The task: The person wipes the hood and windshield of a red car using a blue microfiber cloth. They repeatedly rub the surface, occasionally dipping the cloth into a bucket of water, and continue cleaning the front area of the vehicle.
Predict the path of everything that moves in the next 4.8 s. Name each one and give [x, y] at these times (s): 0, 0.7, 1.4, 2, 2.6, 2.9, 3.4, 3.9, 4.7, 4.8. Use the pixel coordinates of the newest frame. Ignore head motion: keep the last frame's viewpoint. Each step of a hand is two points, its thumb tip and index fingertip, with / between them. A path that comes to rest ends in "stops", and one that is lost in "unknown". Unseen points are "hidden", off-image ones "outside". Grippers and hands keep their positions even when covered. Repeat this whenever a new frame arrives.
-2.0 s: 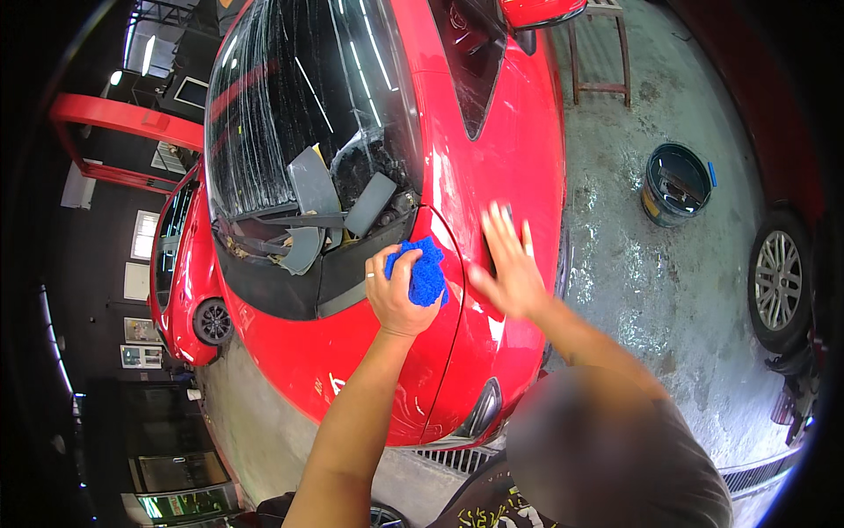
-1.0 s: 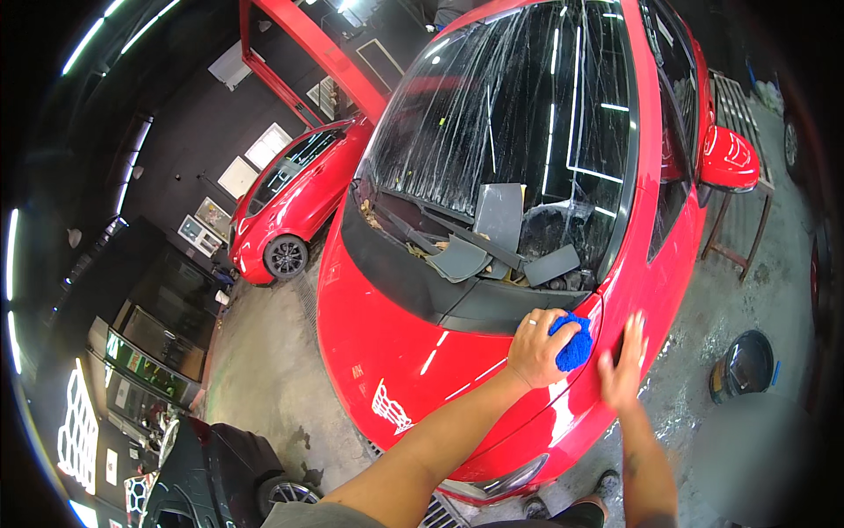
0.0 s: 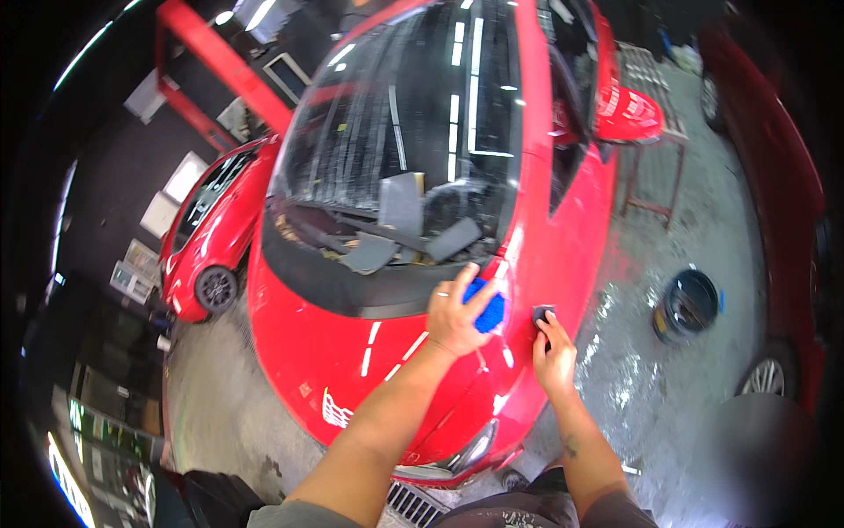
blue microfiber cloth: [485, 305] [527, 237] [525, 192] [523, 194] [521, 196] [524, 200] [513, 205] stops
dark sanding block: [543, 317] [587, 306] [526, 288] [552, 266] [531, 274] hidden hidden hidden hidden hidden
left hand: [492, 321]/[497, 282] [531, 249]/[518, 223] [533, 201]/[519, 174] unknown
right hand: [542, 337]/[541, 320] [582, 311]/[589, 298] [514, 297]/[541, 264] [540, 259]/[557, 234] [525, 275]/[545, 247] [562, 226]/[576, 210] [533, 257]/[552, 230] [535, 252]/[549, 228] [570, 205]/[576, 189] [579, 191]/[585, 177]

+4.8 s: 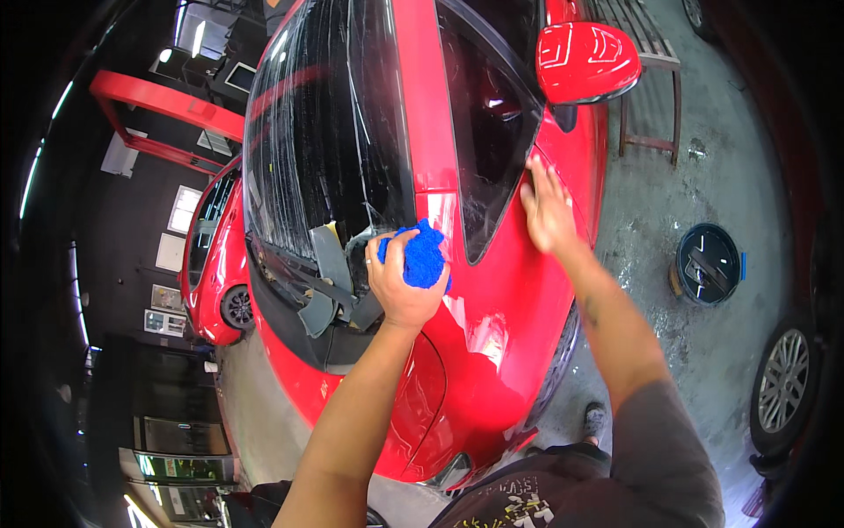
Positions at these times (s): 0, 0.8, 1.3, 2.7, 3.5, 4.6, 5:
blue microfiber cloth: [421, 255] [417, 260] [420, 257] [411, 261] [418, 252] [414, 391] [426, 391]
dark sanding block: hidden hidden [550, 185] [505, 275] [548, 182] hidden hidden
left hand: [439, 260]/[415, 231] [430, 262]/[409, 237] [433, 259]/[412, 234] [430, 265]/[405, 238] [437, 254]/[411, 227] [422, 391]/[408, 384] [430, 391]/[418, 381]
right hand: [523, 189]/[532, 161] [533, 195]/[534, 156] [545, 205]/[549, 166] [494, 290]/[509, 253] [543, 185]/[547, 190] [428, 444]/[444, 422] [462, 390]/[489, 363]

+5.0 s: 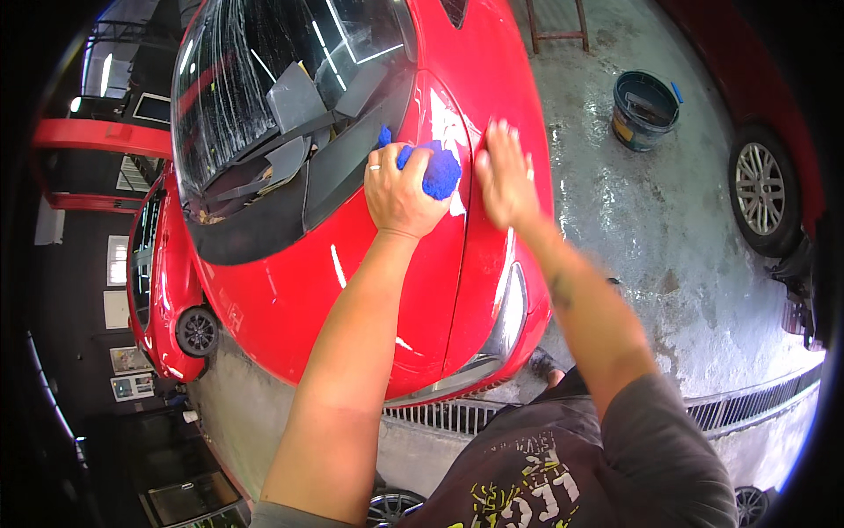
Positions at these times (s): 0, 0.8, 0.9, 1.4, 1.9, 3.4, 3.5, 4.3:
blue microfiber cloth: [437, 172] [438, 171] [429, 177] [429, 179] [435, 176] [422, 185] stops
dark sanding block: hidden hidden hidden hidden [464, 121] [441, 99] [440, 100] hidden
left hand: [440, 178]/[424, 152] [447, 178]/[429, 157] [437, 180]/[419, 161] [435, 185]/[418, 162] [443, 181]/[429, 162] [435, 193]/[422, 167] stops
right hand: [474, 173]/[489, 141] [472, 185]/[479, 143] [469, 262]/[472, 217] [481, 239]/[475, 186] [466, 139]/[452, 93] [445, 116]/[423, 74] [450, 123]/[428, 82] [418, 94]/[421, 53]

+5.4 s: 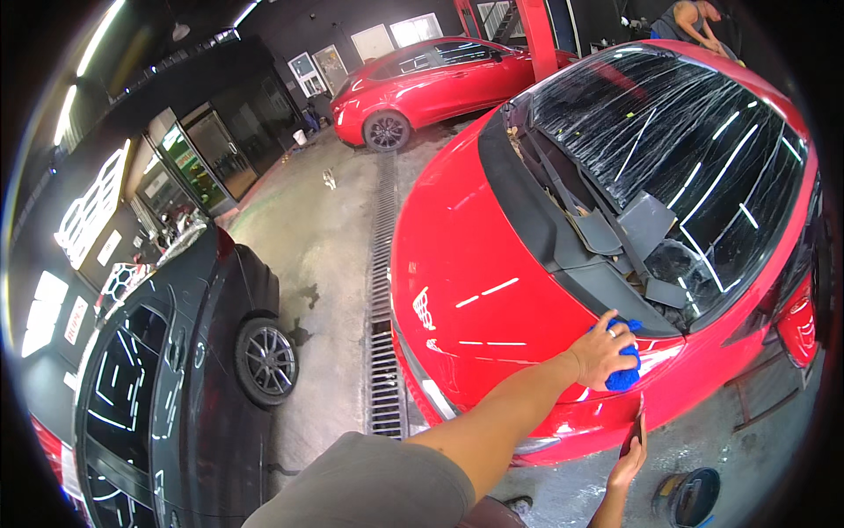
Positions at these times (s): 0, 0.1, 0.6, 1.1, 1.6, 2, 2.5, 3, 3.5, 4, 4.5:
blue microfiber cloth: [625, 358] [631, 356] [635, 366] [715, 324] [647, 351] [648, 353] [644, 352] [662, 351] [679, 354] [653, 354] [652, 352]
dark sanding block: [638, 426] [644, 457] [622, 510] [682, 352] [704, 337] [707, 334] [678, 356] [687, 349] [696, 341] [704, 333] hidden
left hand: [608, 384]/[629, 365] [620, 391]/[638, 363] [628, 377]/[645, 360] [709, 336]/[723, 310] [639, 364]/[660, 343] [642, 364]/[664, 342] [635, 374]/[658, 343] [649, 376]/[672, 346] [664, 379]/[688, 349] [645, 369]/[668, 345] [644, 365]/[667, 342]
right hand: [635, 437]/[643, 416] [650, 466]/[651, 455] [613, 514]/[620, 508] [675, 361]/[701, 342] [693, 346]/[718, 334] [695, 347]/[723, 331] [665, 367]/[690, 346] [710, 338]/[726, 322] [743, 325]/[756, 314] [693, 338]/[719, 326] [697, 328]/[722, 317]

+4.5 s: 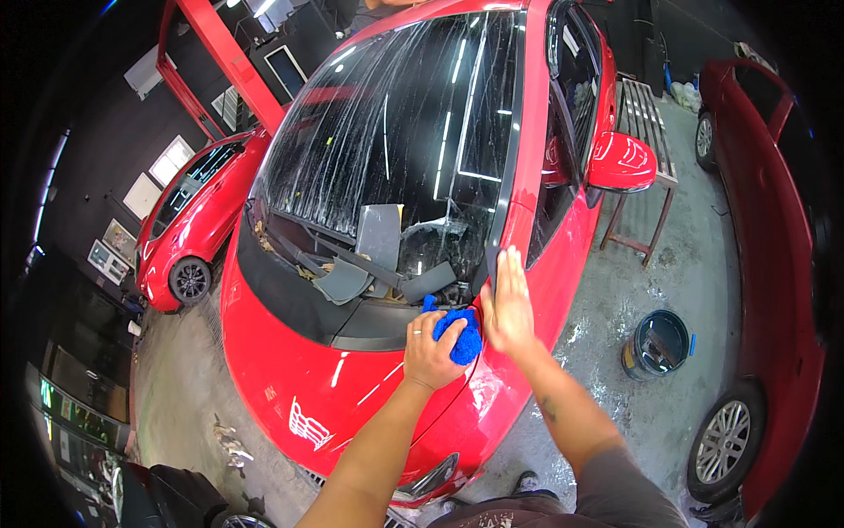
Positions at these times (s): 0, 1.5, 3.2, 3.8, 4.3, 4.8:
blue microfiber cloth: [460, 335] [462, 337] [436, 404] [442, 380] stops
dark sanding block: hidden [496, 323] [432, 457] hidden hidden hidden
left hand: [467, 347]/[464, 319] [467, 347]/[464, 317] [446, 414]/[443, 397] [444, 385]/[444, 367] stops
right hand: [486, 281]/[507, 246] [486, 338]/[511, 306] [415, 456]/[441, 442] [442, 426]/[471, 410] [423, 436]/[450, 422] [404, 460]/[428, 443]

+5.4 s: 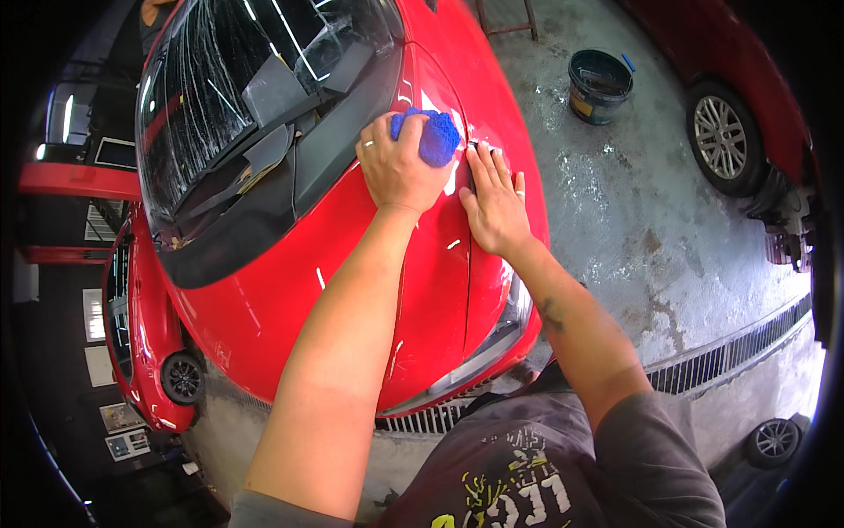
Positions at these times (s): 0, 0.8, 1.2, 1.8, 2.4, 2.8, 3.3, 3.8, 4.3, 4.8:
blue microfiber cloth: [435, 137] [433, 137] [435, 138] [424, 143] [428, 141] [422, 151] [423, 154] [539, 95] [653, 81] [623, 71]
dark sanding block: [476, 149] [479, 163] [481, 153] [487, 254] [474, 112] [465, 89] [469, 66] [586, 141] [618, 82] [578, 162]
left hand: [445, 147]/[423, 122] [440, 147]/[419, 118] [443, 146]/[423, 121] [432, 152]/[412, 122] [435, 153]/[419, 120] [429, 162]/[417, 125] [434, 168]/[417, 129] [560, 107]/[534, 77] [622, 74]/[617, 82] [574, 165]/[575, 177]
right hand: [465, 208]/[474, 165] [470, 224]/[477, 179] [470, 207]/[481, 165] [479, 284]/[483, 234] [470, 160]/[474, 122] [458, 113]/[463, 83] [463, 93]/[466, 73] [597, 122]/[566, 131] [655, 59]/[616, 73] [619, 57]/[610, 73]

